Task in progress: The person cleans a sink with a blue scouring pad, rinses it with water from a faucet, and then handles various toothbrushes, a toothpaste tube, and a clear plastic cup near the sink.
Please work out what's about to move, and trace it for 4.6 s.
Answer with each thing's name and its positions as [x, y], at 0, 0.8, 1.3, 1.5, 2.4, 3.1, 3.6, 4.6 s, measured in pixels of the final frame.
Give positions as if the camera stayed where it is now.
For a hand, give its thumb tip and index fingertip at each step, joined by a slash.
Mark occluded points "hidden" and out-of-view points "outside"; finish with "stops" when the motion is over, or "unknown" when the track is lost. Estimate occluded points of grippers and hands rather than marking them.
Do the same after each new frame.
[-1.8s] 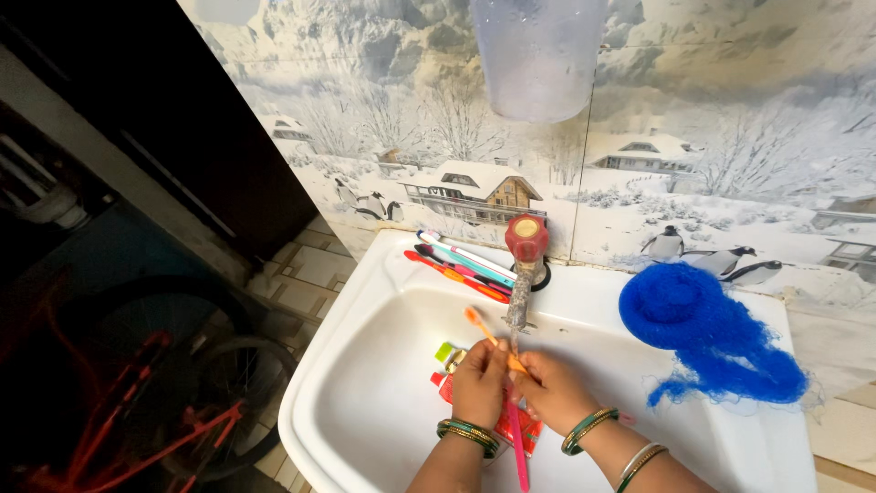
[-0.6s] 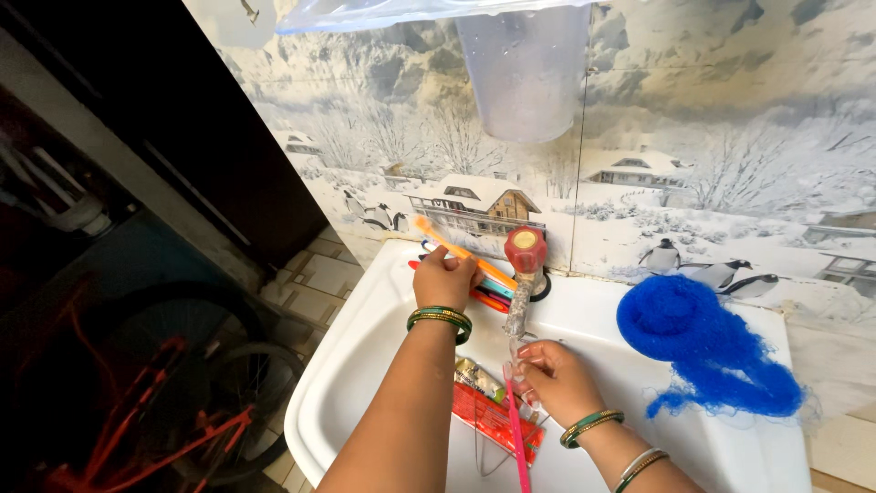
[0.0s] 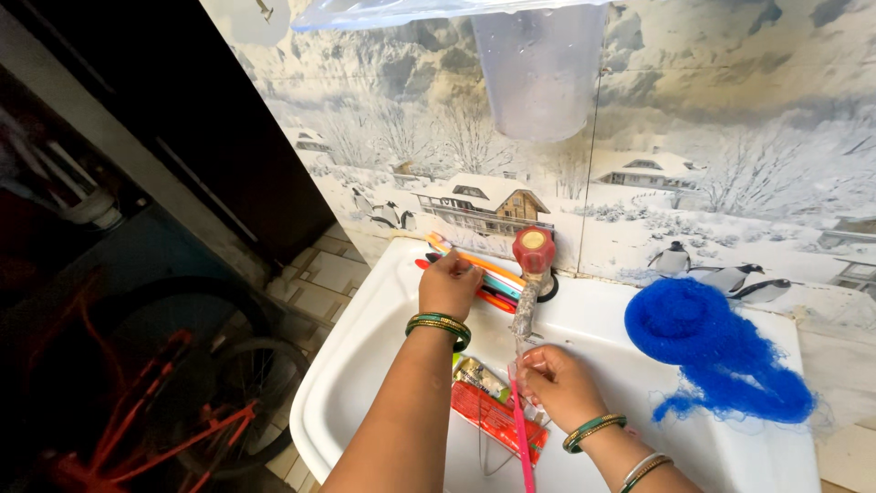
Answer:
pink toothbrush: [521, 431] [521, 431] [543, 409] [536, 425] [539, 416] [531, 399] [517, 399] [512, 383]
left hand: [477, 268]/[469, 270] [476, 294]/[460, 272] [488, 356]/[485, 350] [532, 368]/[534, 354] [528, 363]/[533, 347] [518, 354]/[529, 350] [504, 344]/[507, 331] [490, 340]/[488, 333]
right hand: [522, 375]/[521, 367] [522, 406]/[517, 392] [546, 416]/[544, 385] [541, 429]/[535, 417] [534, 401]/[538, 401] [525, 394]/[530, 399] [515, 385]/[502, 385] [516, 372]/[507, 377]

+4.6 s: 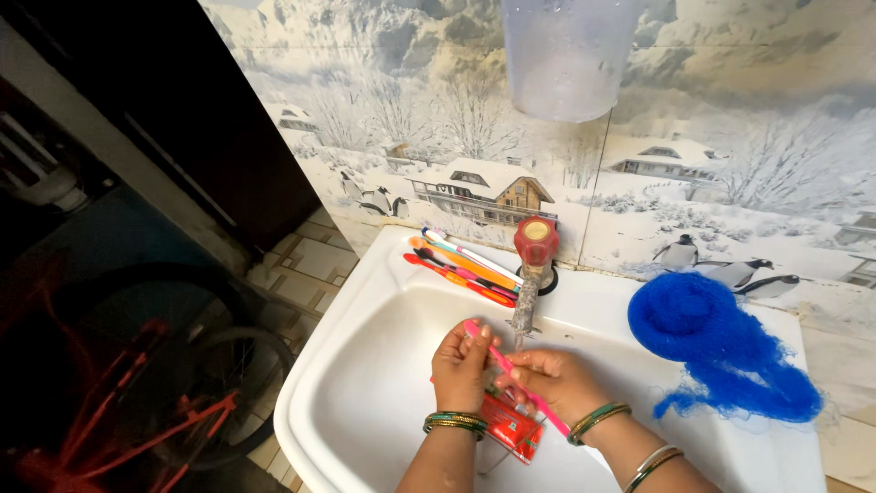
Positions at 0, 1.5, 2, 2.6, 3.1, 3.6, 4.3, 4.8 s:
pink toothbrush: [519, 381] [531, 379] [537, 411] [546, 414] [535, 413] [526, 397] [506, 372] [426, 277]
left hand: [488, 332]/[485, 325] [515, 351]/[515, 345] [519, 349]/[518, 336] [528, 372]/[526, 343] [528, 358]/[529, 357] [511, 349]/[514, 354] [481, 335]/[495, 336] [398, 261]/[406, 259]
right hand: [514, 365]/[504, 369] [530, 362]/[545, 392] [528, 389]/[519, 399] [542, 396]/[528, 399] [526, 394]/[516, 400] [517, 386]/[511, 392] [504, 377]/[492, 373] [522, 372]/[519, 353]

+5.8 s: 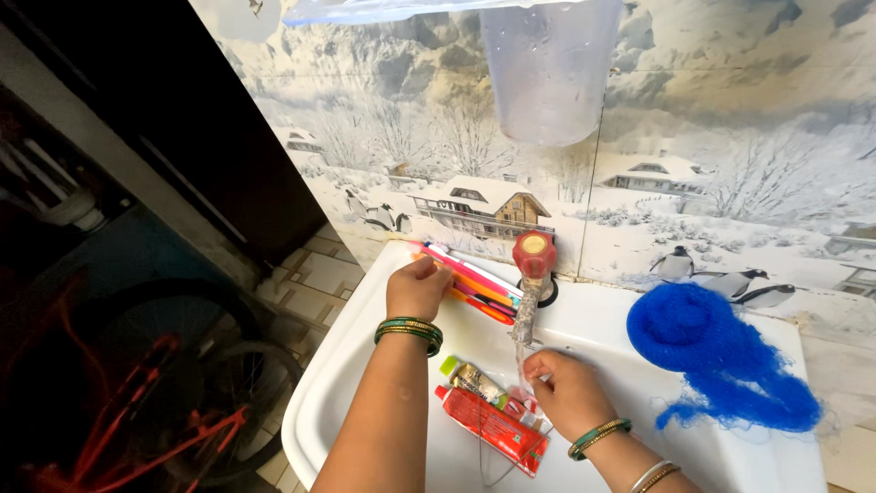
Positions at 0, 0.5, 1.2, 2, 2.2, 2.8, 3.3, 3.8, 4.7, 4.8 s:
white toothbrush: hidden [575, 431] [559, 426] [544, 413] [544, 417] [546, 428] [554, 420] [542, 434] [523, 402] [515, 396]
left hand: [446, 268]/[434, 260] [457, 341]/[454, 332] [538, 449]/[516, 429] [524, 369]/[524, 369] [518, 360]/[527, 371] [514, 358]/[526, 372] [533, 374]/[535, 356] [513, 353]/[531, 369] [474, 335]/[494, 333] [461, 334]/[480, 332]
right hand: [534, 381]/[526, 372] [563, 391]/[551, 390] [578, 429]/[577, 423] [539, 417]/[542, 407] [541, 420]/[540, 428] [531, 415]/[526, 424] [533, 406]/[535, 418] [522, 406]/[517, 406] [517, 378]/[501, 387] [512, 389]/[492, 388]

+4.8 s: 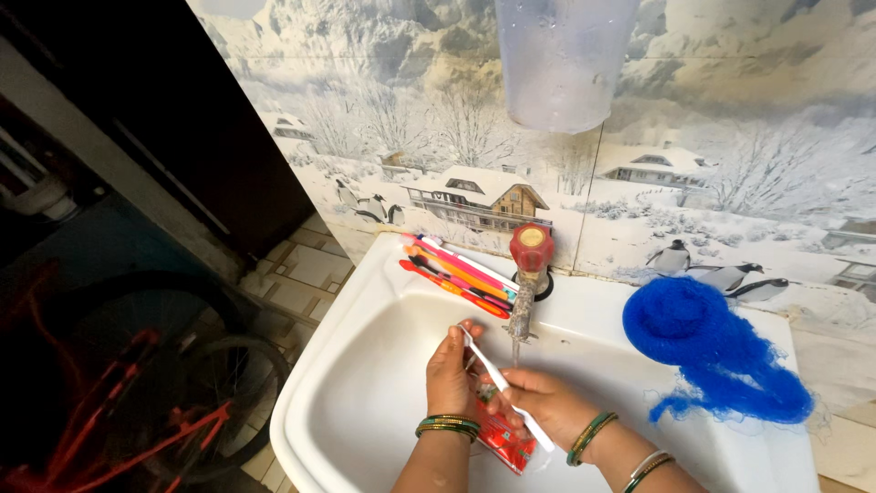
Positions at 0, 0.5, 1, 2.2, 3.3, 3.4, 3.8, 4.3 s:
white toothbrush: [508, 390] [514, 379] [512, 367] [529, 385] [541, 420] [539, 422] [532, 421] [515, 371]
left hand: [453, 328]/[472, 326] [464, 331]/[475, 326] [503, 348]/[505, 340] [511, 355]/[521, 367] [514, 361]/[541, 377] [509, 356]/[541, 379] [490, 346]/[533, 385] [515, 352]/[524, 356]
right hand: [505, 383]/[485, 383] [517, 385]/[511, 400] [523, 371]/[510, 386] [531, 402]/[534, 396] [540, 451]/[540, 443] [535, 451]/[536, 444] [535, 455]/[536, 450] [514, 392]/[507, 388]

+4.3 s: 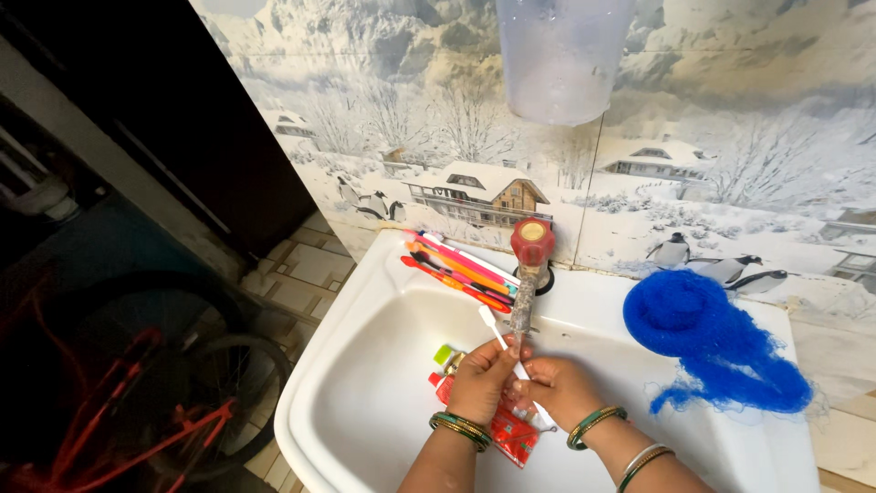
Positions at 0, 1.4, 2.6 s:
white toothbrush: [517, 367] [473, 344] [474, 340]
left hand: [517, 347]/[526, 351] [460, 326]/[463, 318] [463, 326]/[464, 318]
right hand: [517, 388]/[510, 383] [516, 379]/[500, 360] [525, 368]/[511, 351]

